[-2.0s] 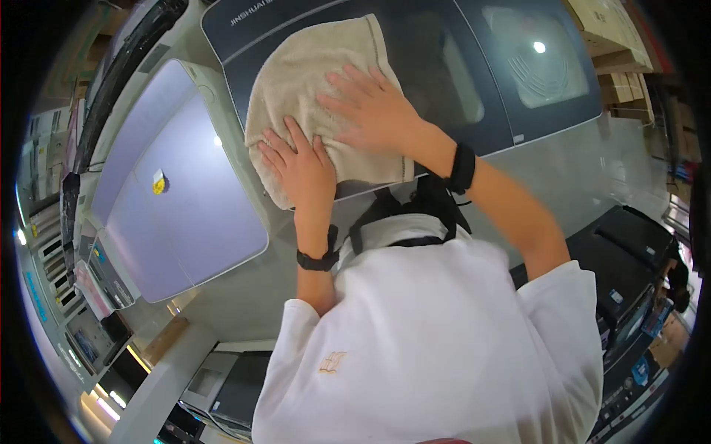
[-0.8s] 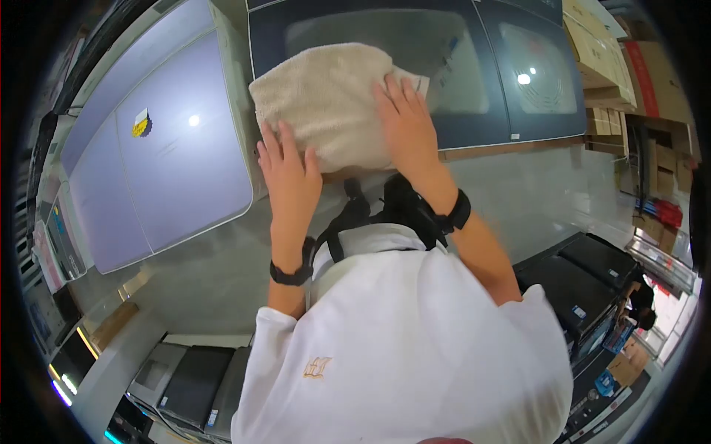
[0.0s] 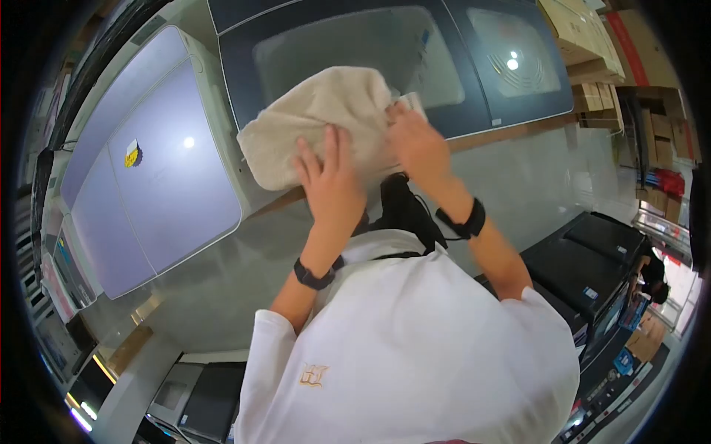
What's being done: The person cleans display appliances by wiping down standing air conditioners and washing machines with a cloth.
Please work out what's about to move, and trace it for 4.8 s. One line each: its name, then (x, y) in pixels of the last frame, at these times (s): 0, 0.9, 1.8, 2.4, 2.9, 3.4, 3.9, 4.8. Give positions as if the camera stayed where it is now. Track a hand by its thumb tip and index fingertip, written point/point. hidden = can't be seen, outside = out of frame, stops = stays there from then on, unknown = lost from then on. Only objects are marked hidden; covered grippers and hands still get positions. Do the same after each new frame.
beige cleaning towel: (327, 122) (385, 84) (413, 86) (365, 45) (287, 115) (192, 206) (200, 204) (207, 181)
left hand: (352, 163)/(343, 131) (416, 134)/(416, 100) (381, 81)/(372, 43) (313, 48)/(297, 23) (259, 132)/(233, 112) (177, 229)/(156, 230) (199, 215)/(175, 213) (174, 192)/(153, 194)
right hand: (397, 131)/(394, 116) (451, 98)/(454, 79) (463, 62)/(462, 52) (409, 9)/(410, 4) (315, 91)/(304, 86) (194, 166)/(184, 167) (208, 184)/(196, 184) (180, 158)/(172, 160)

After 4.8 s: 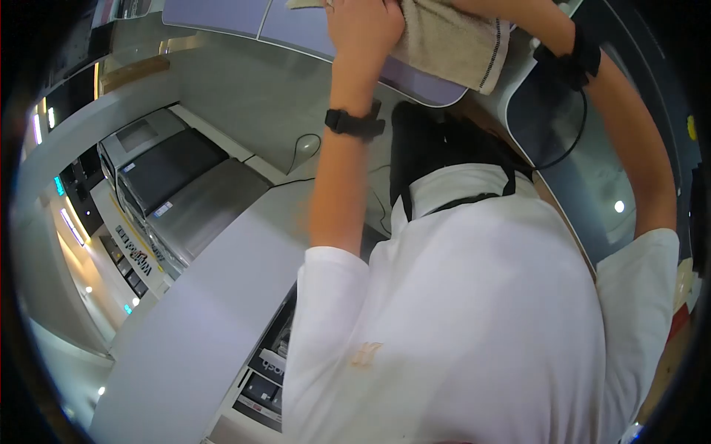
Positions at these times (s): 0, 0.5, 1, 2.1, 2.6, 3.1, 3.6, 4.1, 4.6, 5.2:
beige cleaning towel: (439, 36) (442, 27) hidden outside outside (376, 31) (274, 24) outside outside outside

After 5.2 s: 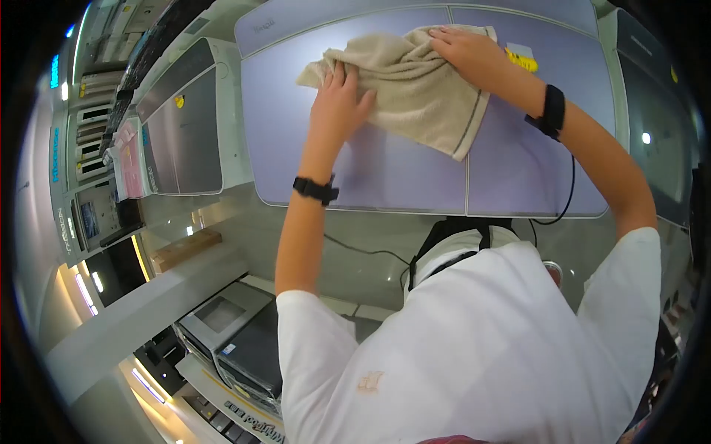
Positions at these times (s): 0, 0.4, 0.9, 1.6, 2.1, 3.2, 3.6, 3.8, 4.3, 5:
beige cleaning towel: (411, 87) (370, 122) (285, 147) (300, 179) (327, 170) (459, 185) (563, 187) (582, 185) (580, 181) (560, 172)
left hand: (369, 95)/(351, 66) (339, 130)/(328, 104) (275, 146)/(262, 126) (292, 189)/(280, 166) (317, 185)/(295, 155) (428, 237)/(452, 200) (517, 236)/(555, 208) (551, 231)/(583, 206) (550, 230)/(581, 205) (545, 198)/(555, 166)
right hand: (450, 57)/(435, 45) (393, 98)/(370, 89) (289, 141)/(273, 131) (327, 181)/(314, 175) (373, 195)/(359, 180) (487, 209)/(491, 198) (592, 200)/(595, 191) (608, 205)/(614, 195) (606, 202)/(607, 189) (580, 181)/(581, 166)

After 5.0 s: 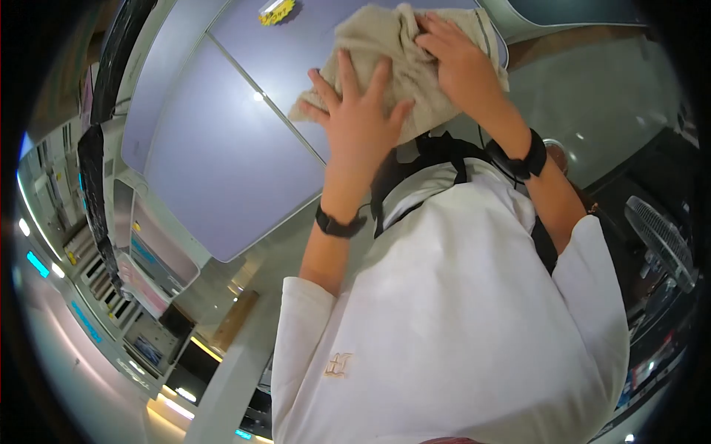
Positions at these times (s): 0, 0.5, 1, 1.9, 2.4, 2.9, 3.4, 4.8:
beige cleaning towel: (400, 69) (340, 116) (244, 219) (240, 346) (274, 372) (322, 418) (346, 411) (348, 410)
left hand: (407, 107)/(388, 68) (376, 151)/(340, 125) (274, 225)/(249, 221) (239, 348)/(239, 348) (275, 374)/(278, 377) (331, 417)/(335, 426) (346, 405)/(352, 409) (358, 408)/(359, 407)
right hand: (437, 55)/(420, 40) (375, 128)/(346, 123) (259, 223)/(245, 221) (237, 340)/(239, 337) (264, 365)/(261, 360) (307, 416)/(307, 416) (334, 406)/(339, 410) (349, 414)/(348, 412)

